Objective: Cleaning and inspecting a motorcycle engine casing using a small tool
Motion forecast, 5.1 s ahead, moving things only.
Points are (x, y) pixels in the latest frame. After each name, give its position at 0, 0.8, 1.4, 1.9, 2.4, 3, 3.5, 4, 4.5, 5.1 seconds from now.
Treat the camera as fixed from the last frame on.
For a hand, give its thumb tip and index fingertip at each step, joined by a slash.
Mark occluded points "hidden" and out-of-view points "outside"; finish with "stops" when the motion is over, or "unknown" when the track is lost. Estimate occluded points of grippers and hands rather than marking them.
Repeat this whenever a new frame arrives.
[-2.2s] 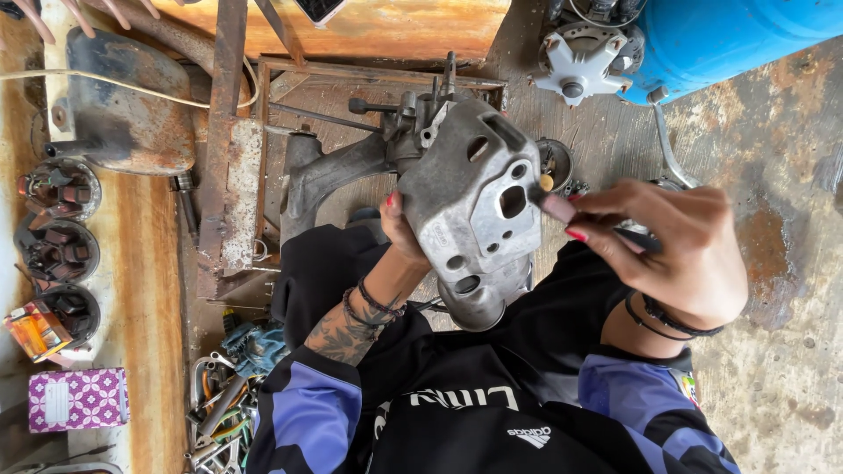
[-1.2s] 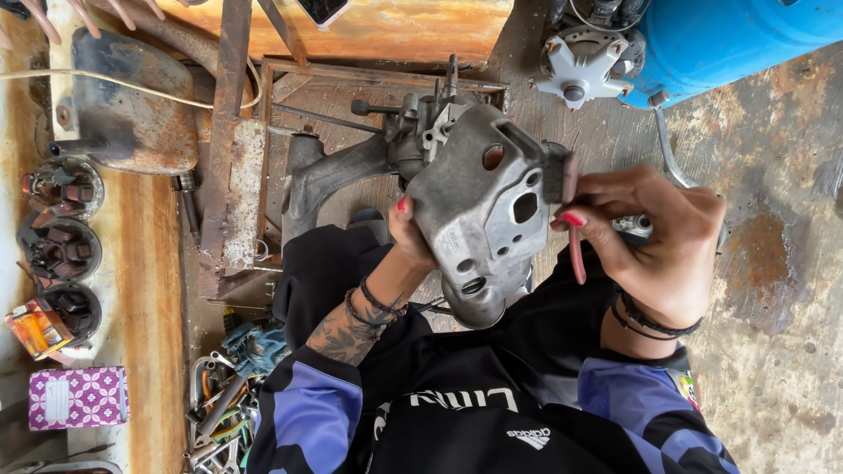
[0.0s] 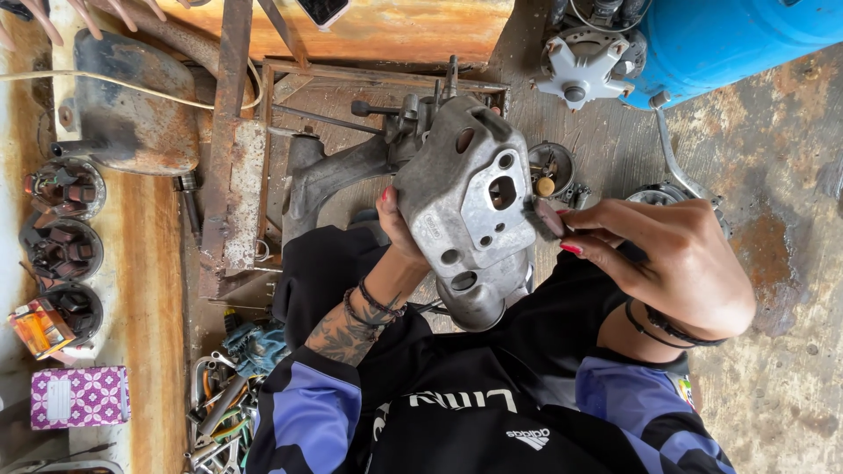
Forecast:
gray cast-metal engine casing: (468, 208) (487, 218) (493, 215) (491, 213) (494, 217) (490, 214) (491, 213) (488, 211) (472, 202) (470, 203)
small brush with pinkish-red handle: (564, 230) (583, 198) (666, 178) (658, 193) (674, 189) (664, 186) (594, 222) (587, 201) (533, 241) (569, 214)
left hand: (401, 190)/(453, 158) (415, 211)/(501, 155) (434, 229)/(479, 165) (424, 226)/(480, 169) (423, 225)/(503, 163) (418, 218)/(497, 159) (424, 213)/(490, 173) (417, 202)/(485, 166) (396, 181)/(446, 154) (393, 183)/(467, 134)
right hand: (569, 241)/(568, 221) (579, 203)/(586, 188) (623, 184)/(621, 171) (610, 199)/(605, 197) (620, 207)/(620, 200) (602, 206)/(606, 197) (566, 242)/(565, 235) (565, 213)/(573, 199) (536, 241)/(531, 235) (551, 219)/(544, 208)

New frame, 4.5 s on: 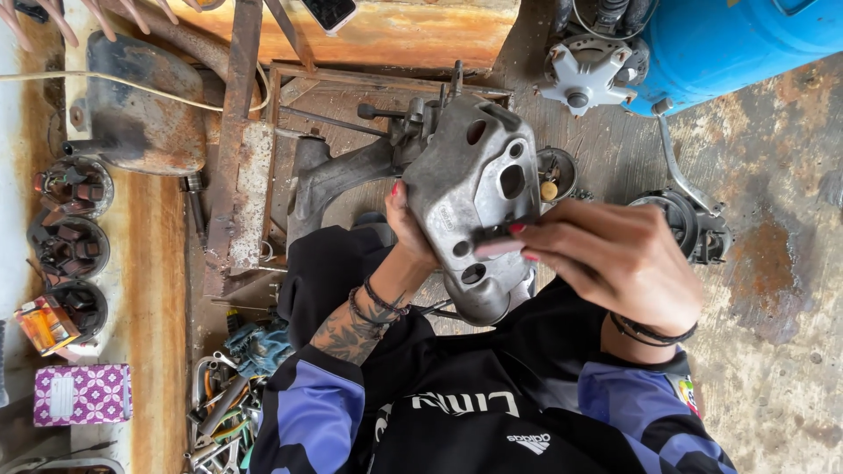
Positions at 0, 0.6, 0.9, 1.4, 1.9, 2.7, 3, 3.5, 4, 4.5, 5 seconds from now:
gray cast-metal engine casing: (474, 205) (472, 205) (472, 204) (472, 205) (457, 160) (515, 147) (527, 153) (511, 146) (511, 140) (515, 148) (508, 141)
small brush with pinkish-red handle: (533, 242) (569, 216) (559, 214) (546, 240) (531, 153) (595, 86) (620, 73) (622, 102) (518, 161) (530, 211) (514, 217)
left hand: (400, 184)/(449, 158) (397, 185)/(470, 138) (398, 182)/(447, 150) (398, 180)/(448, 151) (389, 150)/(440, 121) (411, 145)/(454, 84) (454, 142)/(503, 141) (469, 181)/(469, 126) (499, 211)/(483, 139) (505, 230)/(477, 142) (502, 218)/(473, 136)
right hand: (537, 242)/(532, 237) (551, 221)/(544, 211) (549, 232)/(546, 218) (550, 242)/(533, 228) (465, 231)/(525, 104) (557, 143)/(572, 67) (608, 123)/(583, 62) (615, 110)/(629, 46) (529, 171)/(527, 131) (508, 179)/(511, 162) (500, 191)/(507, 173)

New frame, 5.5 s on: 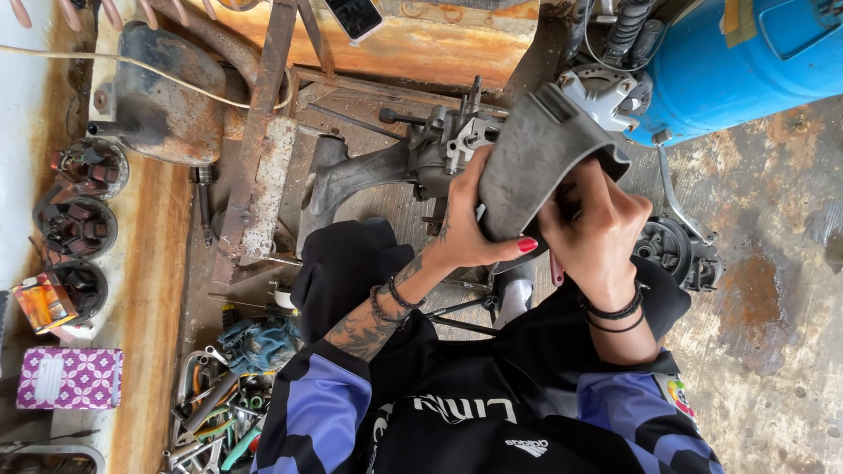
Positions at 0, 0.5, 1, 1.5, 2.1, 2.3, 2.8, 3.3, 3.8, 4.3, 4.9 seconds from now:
gray cast-metal engine casing: (537, 169) (541, 165) (540, 168) (539, 167) (515, 159) (456, 129) (468, 134) (534, 161) (523, 111) (517, 126) (518, 126)
small brush with pinkish-red handle: (555, 244) (558, 241) (565, 248) (558, 234) (590, 156) (692, 117) (618, 147) (590, 191) (571, 171) (562, 180) (562, 179)
left hand: (527, 238)/(508, 148) (528, 230)/(509, 146) (526, 227)/(508, 147) (524, 225)/(507, 145) (494, 201)/(467, 131) (437, 166)/(424, 109) (434, 133)/(466, 114) (532, 120)/(518, 123) (473, 105)/(456, 70) (470, 98)/(462, 96) (470, 98)/(463, 95)
right hand: (547, 188)/(560, 186) (547, 181)/(559, 175) (548, 183)/(563, 182) (542, 174)/(554, 166) (607, 166)/(602, 164) (663, 134)/(649, 105) (591, 161)/(578, 137) (605, 124)/(594, 104) (582, 104)/(581, 90) (566, 120)/(560, 120) (566, 118)/(559, 109)

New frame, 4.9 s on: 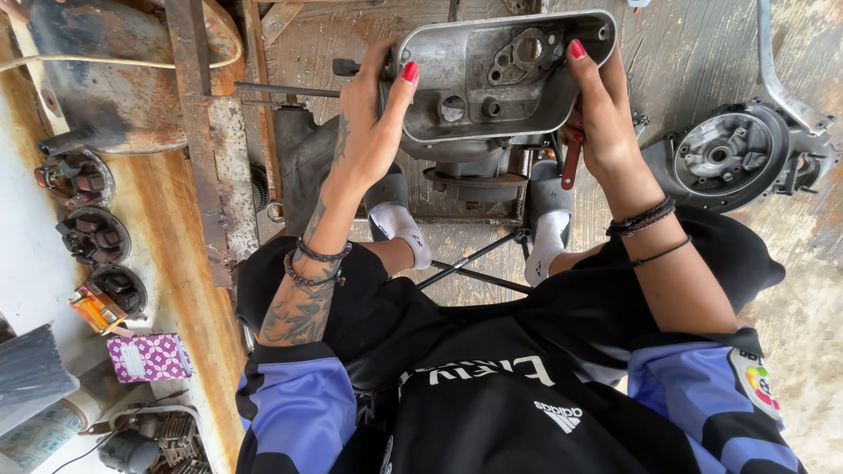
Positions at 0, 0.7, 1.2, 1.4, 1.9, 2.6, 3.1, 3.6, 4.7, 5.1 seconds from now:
gray cast-metal engine casing: (501, 79) (473, 98) (472, 100) (465, 104) (458, 107) (510, 163) (448, 56) (537, 72) (553, 62) (543, 64)
small brush with pinkish-red handle: (574, 138) (565, 150) (563, 146) (560, 153) (553, 145) (594, 55) (596, 96) (625, 125) (630, 111) (617, 113)
left hand: (412, 69)/(414, 46) (389, 89)/(390, 72) (400, 101)/(397, 73) (392, 101)/(391, 80) (397, 113)/(388, 86) (479, 175)/(497, 106) (444, 115)/(375, 30) (398, 110)/(423, 38) (473, 69)/(463, 13) (477, 67)/(462, 17)
right hand: (576, 48)/(569, 26) (564, 68)/(579, 41) (569, 60)/(581, 47) (558, 69)/(570, 47) (558, 62)/(571, 48) (589, 69)/(545, 56) (579, 108)/(557, 36) (657, 34)/(629, 17) (669, 3)/(635, 16) (654, 8)/(616, 17)

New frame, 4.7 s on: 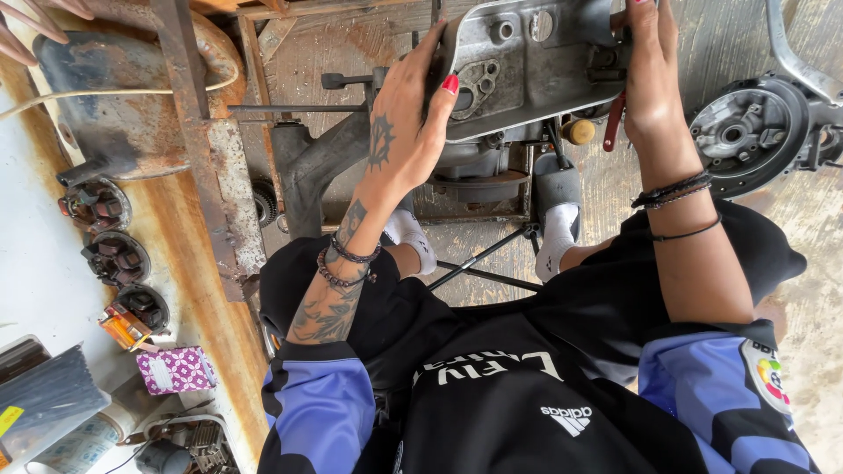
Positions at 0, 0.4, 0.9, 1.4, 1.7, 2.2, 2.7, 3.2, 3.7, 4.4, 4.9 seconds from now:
small brush with pinkish-red handle: (619, 105) (608, 108) (613, 103) (610, 105) (599, 113) (595, 117) (592, 119) (585, 123) (587, 119) (589, 113) (587, 112)
left hand: (451, 79)/(440, 22) (455, 76)/(440, 26) (474, 73)/(449, 20) (470, 63)/(458, 14) (470, 59)/(460, 11) (475, 66)/(461, 12) (466, 63)/(457, 13) (465, 65)/(457, 29) (436, 57)/(442, 19) (448, 85)/(437, 41) (447, 85)/(436, 41)
right hand: outside/(618, 8) outside/(600, 9) outside/(608, 21) outside/(593, 7) (630, 17)/(608, 8) (630, 18)/(606, 20) (624, 26)/(627, 24) (616, 29)/(612, 30) (618, 23)/(580, 29) (620, 17)/(586, 18) (621, 18)/(587, 20)

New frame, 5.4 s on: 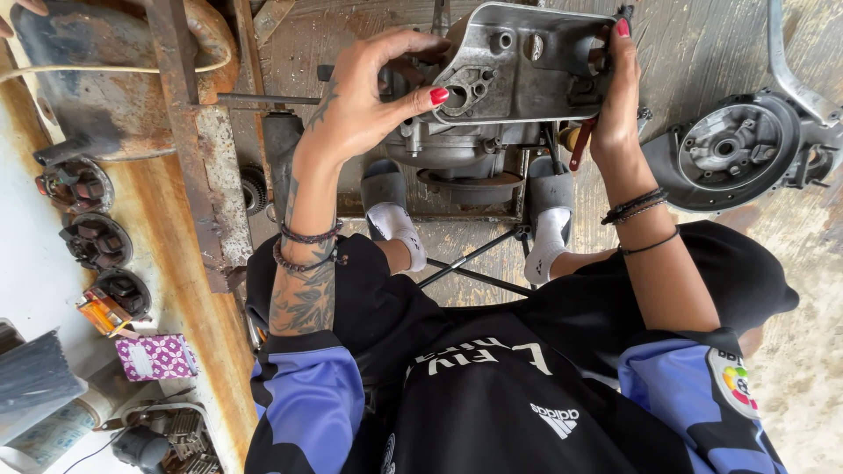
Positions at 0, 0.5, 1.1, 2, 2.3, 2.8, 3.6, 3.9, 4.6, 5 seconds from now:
gray cast-metal engine casing: (527, 66) (527, 73) (525, 72) (527, 74) (527, 77) (531, 79) (460, 93) (481, 159) (440, 111) (438, 112)
small brush with pinkish-red handle: (589, 124) (589, 124) (592, 127) (596, 127) (596, 128) (594, 132) (635, 89) (593, 53) (549, 108) (541, 125)
left hand: (447, 94)/(441, 44) (454, 111)/(446, 34) (454, 135)/(437, 35) (458, 138)/(453, 19) (462, 137)/(454, 21) (467, 136)/(459, 24) (410, 99)/(434, 21) (441, 136)/(481, 75) (370, 103)/(398, 57) (364, 110)/(396, 64)
right hand: (628, 36)/(600, 29) (622, 29)/(593, 57) (627, 29)/(599, 23) (639, 22)/(603, 11) (641, 28)/(618, 50) (643, 27)/(618, 45) (662, 95)/(594, 59) (570, 109)/(564, 25) (539, 70)/(537, 30) (537, 76)/(562, 40)

